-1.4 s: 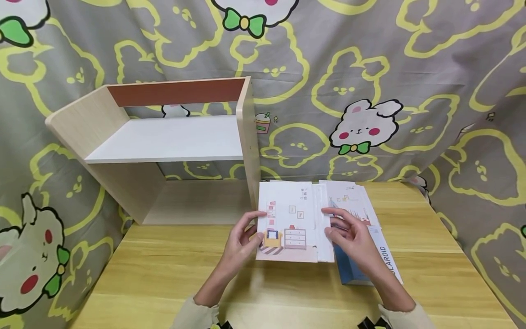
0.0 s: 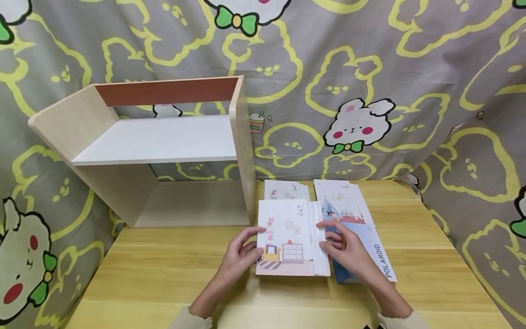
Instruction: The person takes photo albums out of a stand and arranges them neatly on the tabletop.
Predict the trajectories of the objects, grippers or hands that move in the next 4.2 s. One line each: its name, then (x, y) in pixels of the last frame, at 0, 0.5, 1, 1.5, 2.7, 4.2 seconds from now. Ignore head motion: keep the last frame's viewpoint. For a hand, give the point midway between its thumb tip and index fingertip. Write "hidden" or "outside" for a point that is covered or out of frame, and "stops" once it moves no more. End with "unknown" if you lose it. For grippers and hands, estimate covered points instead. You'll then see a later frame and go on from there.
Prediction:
stack of pale pink photo albums with room illustration: (293, 238) (291, 242) (292, 247) (292, 251) (294, 256) (294, 258)
left hand: (264, 242) (263, 247) (265, 251) (266, 255) (269, 260) (270, 261)
right hand: (320, 236) (318, 240) (318, 244) (318, 249) (319, 254) (321, 258)

